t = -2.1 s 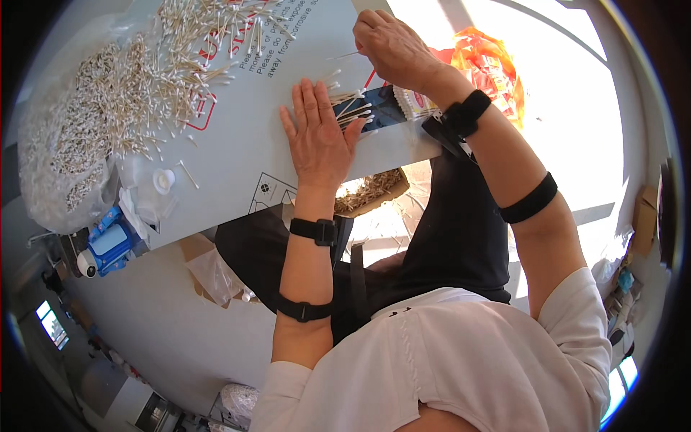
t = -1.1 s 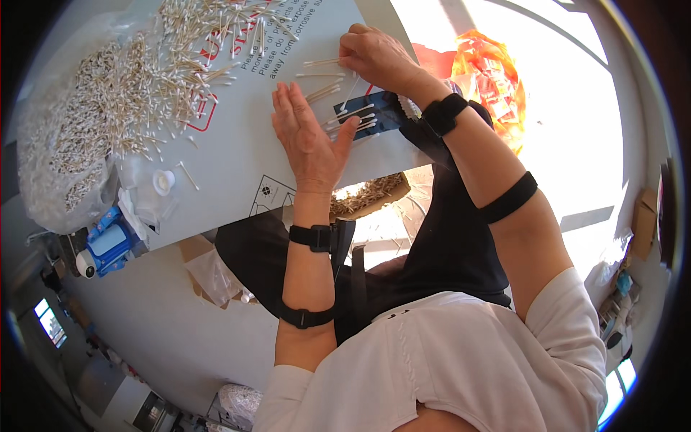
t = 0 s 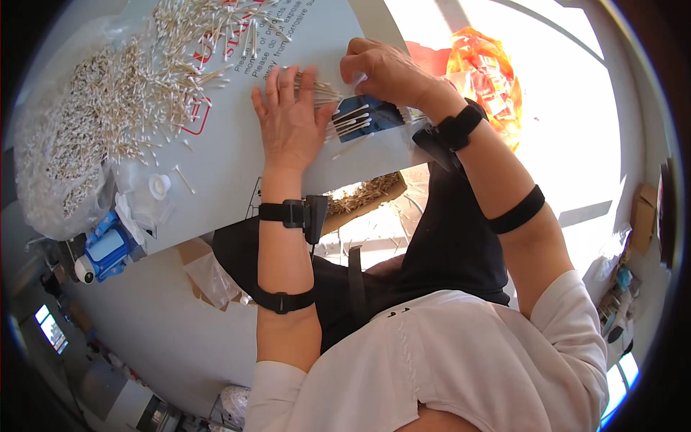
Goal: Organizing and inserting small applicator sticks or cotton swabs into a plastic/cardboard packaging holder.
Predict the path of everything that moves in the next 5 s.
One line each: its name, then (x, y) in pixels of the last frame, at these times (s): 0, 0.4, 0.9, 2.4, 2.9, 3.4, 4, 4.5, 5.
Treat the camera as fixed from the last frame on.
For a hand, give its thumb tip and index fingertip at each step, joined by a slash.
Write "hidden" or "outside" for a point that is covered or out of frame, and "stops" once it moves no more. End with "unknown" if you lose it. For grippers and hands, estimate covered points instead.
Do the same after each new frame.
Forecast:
left hand: (327, 103)/(313, 69) (327, 107)/(305, 78) (307, 87)/(302, 85) (302, 132)/(300, 126) (324, 168)/(310, 132) (310, 168)/(306, 156) (311, 88)/(306, 68) (306, 91)/(285, 72) (313, 89)/(292, 64)
right hand: (358, 82)/(351, 76) (358, 61)/(361, 59) (339, 57)/(336, 50) (344, 111)/(341, 104) (363, 104)/(362, 96) (369, 153)/(369, 157) (347, 155)/(342, 149) (368, 98)/(366, 83) (368, 74)/(358, 53)

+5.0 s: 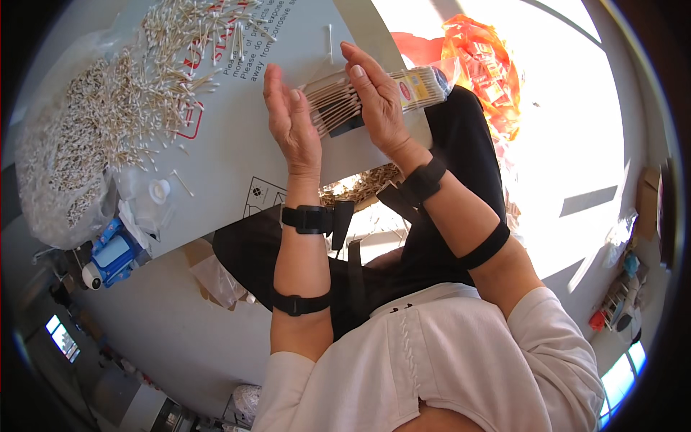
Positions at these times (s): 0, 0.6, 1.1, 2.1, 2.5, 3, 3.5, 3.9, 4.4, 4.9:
left hand: (297, 88)/(276, 66) (321, 95)/(315, 85) (299, 82)/(298, 70) (306, 78)/(309, 71) (295, 87)/(284, 67) (303, 87)/(302, 71) (296, 84)/(288, 66) (359, 116)/(334, 73) (301, 87)/(290, 66) (279, 93)/(281, 68)
right hand: (350, 68)/(340, 48) (315, 54)/(314, 51) (318, 63)/(319, 65) (344, 61)/(331, 58) (347, 66)/(339, 50) (350, 68)/(345, 52) (343, 67)/(339, 53) (360, 66)/(347, 51) (356, 73)/(349, 57) (352, 72)/(347, 58)

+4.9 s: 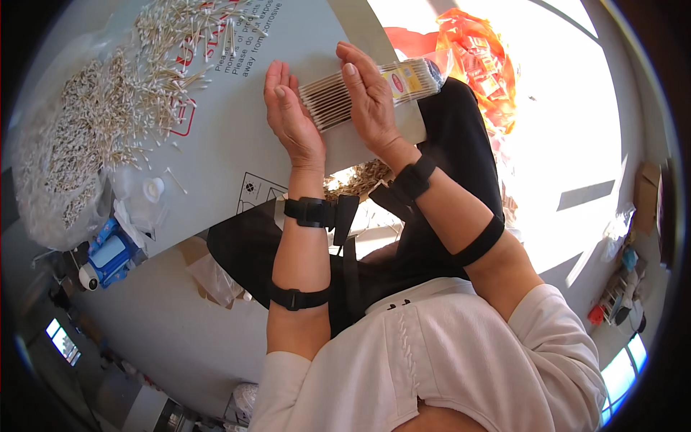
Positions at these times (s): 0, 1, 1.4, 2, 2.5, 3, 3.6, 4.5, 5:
left hand: (272, 86)/(274, 63) (316, 129)/(289, 103) (305, 122)/(300, 118) (305, 123)/(298, 124) (289, 192)/(288, 188) (320, 206)/(315, 183) (333, 136)/(308, 92) (357, 131)/(325, 85) (357, 130)/(325, 85)
right hand: (345, 65)/(340, 51) (360, 133)/(356, 122) (337, 112)/(340, 107) (337, 108)/(341, 107) (340, 106)/(341, 106) (375, 112)/(374, 108) (373, 131)/(373, 122) (368, 122)/(365, 111) (365, 117)/(362, 105)

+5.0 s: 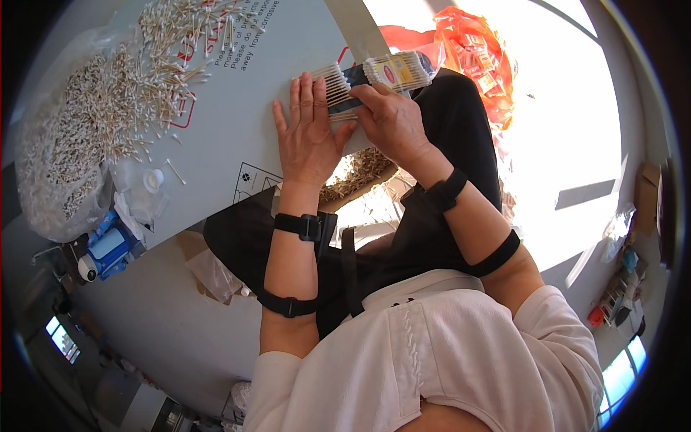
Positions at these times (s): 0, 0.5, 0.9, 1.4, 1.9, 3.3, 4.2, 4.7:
small bunch of spare cotton swabs: hidden hidden hidden hidden (326, 70) (301, 59) stops
right hand: (359, 109)/(356, 97) (358, 99)/(360, 97) (357, 94)/(358, 96) (352, 86)/(347, 80) (349, 75)/(349, 78) (352, 85)/(344, 63) (366, 105)/(340, 71) (370, 91)/(354, 61)

